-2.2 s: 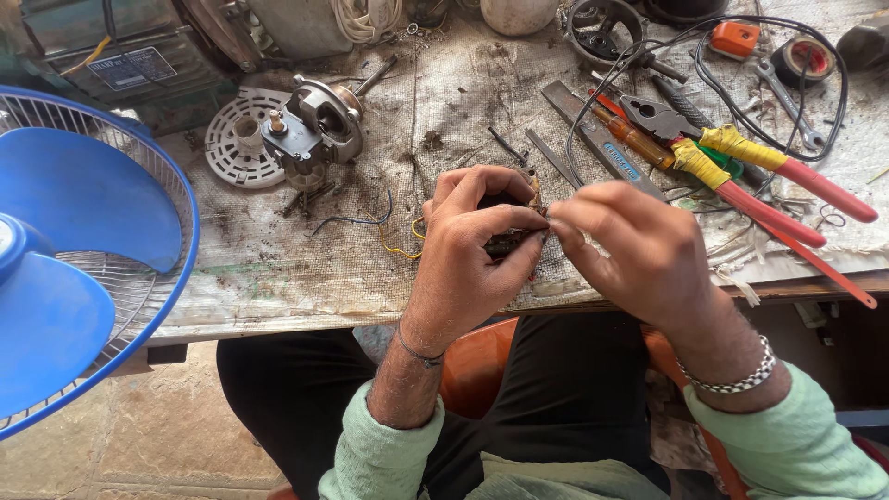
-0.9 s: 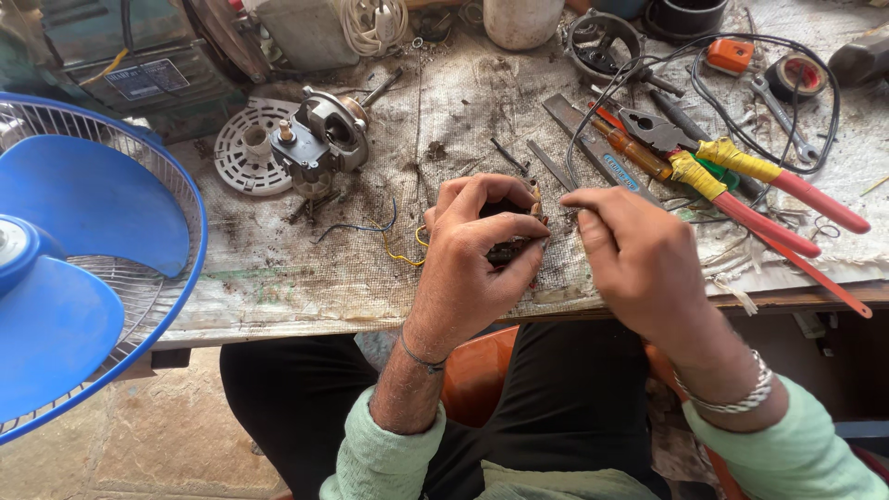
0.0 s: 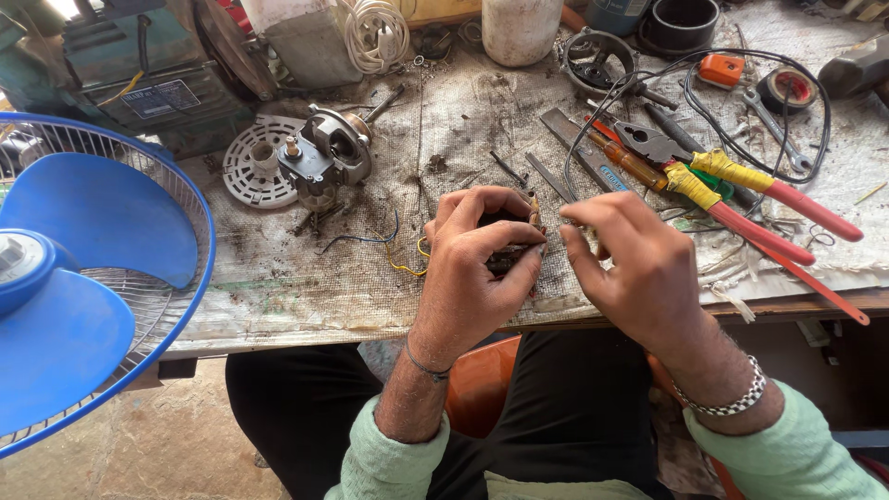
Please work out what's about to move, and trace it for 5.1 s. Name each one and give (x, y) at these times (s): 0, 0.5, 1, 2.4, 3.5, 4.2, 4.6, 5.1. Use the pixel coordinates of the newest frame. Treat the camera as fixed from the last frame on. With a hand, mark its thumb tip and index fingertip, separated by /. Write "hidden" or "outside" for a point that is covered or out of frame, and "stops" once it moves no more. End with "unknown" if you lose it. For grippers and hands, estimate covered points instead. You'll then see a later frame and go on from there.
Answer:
right hand: (567, 233)/(571, 214) (563, 242)/(564, 228) (562, 237)/(570, 225) (569, 250)/(569, 256) (577, 223)/(577, 216) (565, 244)/(566, 255) (560, 242)/(560, 231) (562, 248)/(566, 247)

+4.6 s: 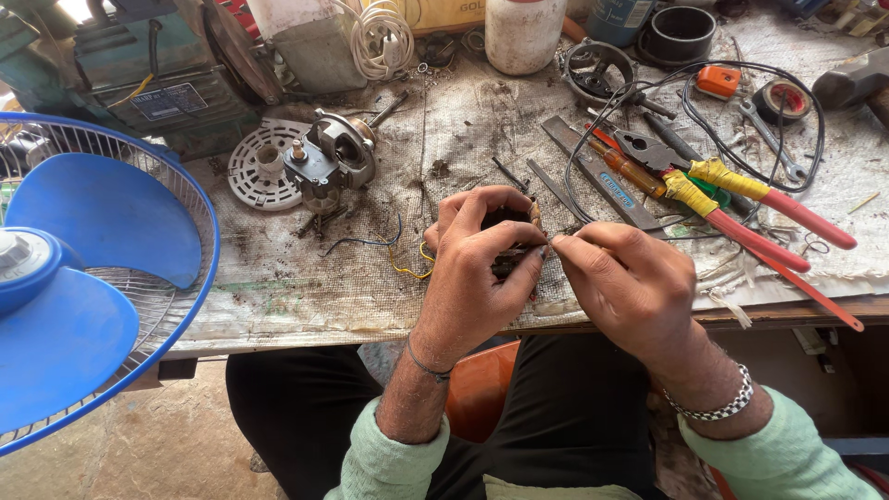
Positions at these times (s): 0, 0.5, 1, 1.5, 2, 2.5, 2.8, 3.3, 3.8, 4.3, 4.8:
right hand: (559, 248)/(559, 236) (561, 253)/(565, 252) (558, 245)/(566, 237) (575, 235)/(576, 244) (564, 246)/(567, 237) (565, 255)/(564, 255) (580, 226)/(574, 218) (563, 250)/(567, 238) (558, 240)/(569, 230) (567, 247)/(570, 233) (563, 240)/(573, 230)

